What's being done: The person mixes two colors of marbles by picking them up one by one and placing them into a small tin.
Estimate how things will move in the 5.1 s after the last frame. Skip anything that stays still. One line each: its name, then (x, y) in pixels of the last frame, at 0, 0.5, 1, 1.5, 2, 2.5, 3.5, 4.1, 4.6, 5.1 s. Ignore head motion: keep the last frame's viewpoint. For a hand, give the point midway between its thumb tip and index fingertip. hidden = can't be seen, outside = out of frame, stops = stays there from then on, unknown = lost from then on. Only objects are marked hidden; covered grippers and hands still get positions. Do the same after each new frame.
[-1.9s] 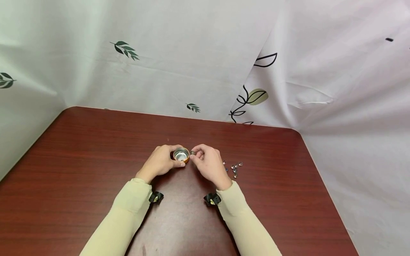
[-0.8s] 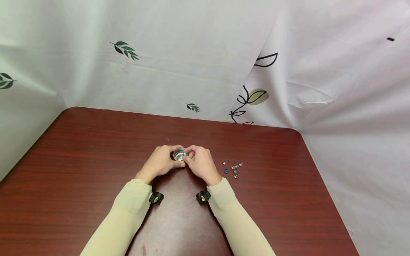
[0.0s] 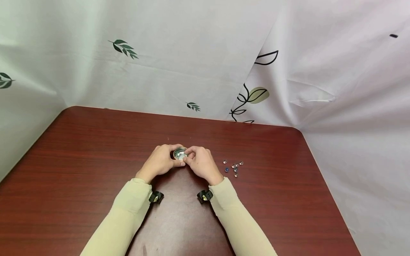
right hand: (180, 157) (180, 156) (182, 156) (187, 155) (196, 155) (206, 156) (225, 157) (235, 155) (238, 158) (240, 162)

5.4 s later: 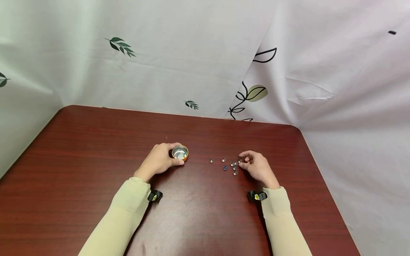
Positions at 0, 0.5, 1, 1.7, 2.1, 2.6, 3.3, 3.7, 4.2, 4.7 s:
small shiny marble: (240, 161) (240, 161) (240, 161) (240, 161) (240, 160) (239, 159) (239, 155) (237, 155) (233, 154) (220, 153)
right hand: (238, 162) (238, 162) (238, 163) (238, 164) (238, 163) (237, 161) (237, 158) (235, 158) (231, 156) (217, 155)

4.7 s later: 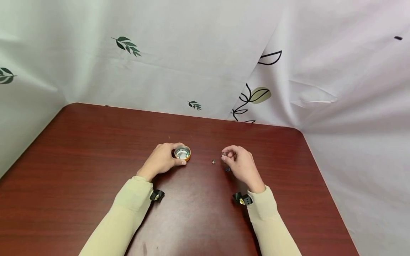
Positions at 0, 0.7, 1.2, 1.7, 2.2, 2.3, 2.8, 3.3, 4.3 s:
small shiny marble: (224, 154) (207, 154) (199, 154) (192, 153) (189, 153) (188, 153) (186, 153) stops
right hand: (220, 156) (202, 158) (193, 157) (187, 155) (183, 155) (183, 155) (180, 155) stops

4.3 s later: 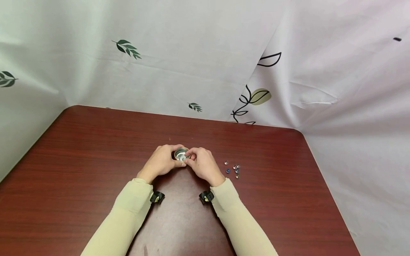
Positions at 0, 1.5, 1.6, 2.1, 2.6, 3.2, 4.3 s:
right hand: (181, 159) (189, 157) (190, 157) (197, 158) (203, 159) (213, 160) (232, 159)

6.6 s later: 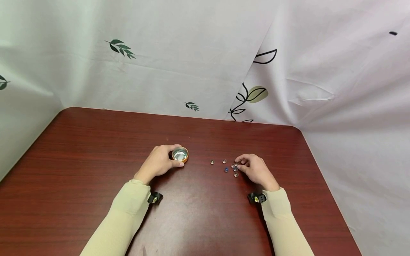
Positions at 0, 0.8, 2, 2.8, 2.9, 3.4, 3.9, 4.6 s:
small shiny marble: (236, 165) (236, 164) (238, 161) (237, 158) (237, 158) (233, 157) (228, 156) (215, 154)
right hand: (235, 166) (235, 165) (237, 163) (235, 161) (235, 161) (231, 160) (225, 158) (213, 158)

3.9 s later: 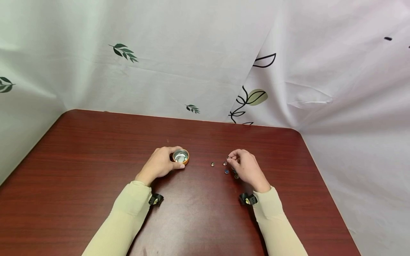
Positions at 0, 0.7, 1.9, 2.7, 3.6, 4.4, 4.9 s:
small shiny marble: (228, 158) (215, 156) (199, 156) (189, 157) (184, 157) (183, 158) hidden
right hand: (226, 160) (213, 160) (195, 159) (185, 160) (180, 160) stops

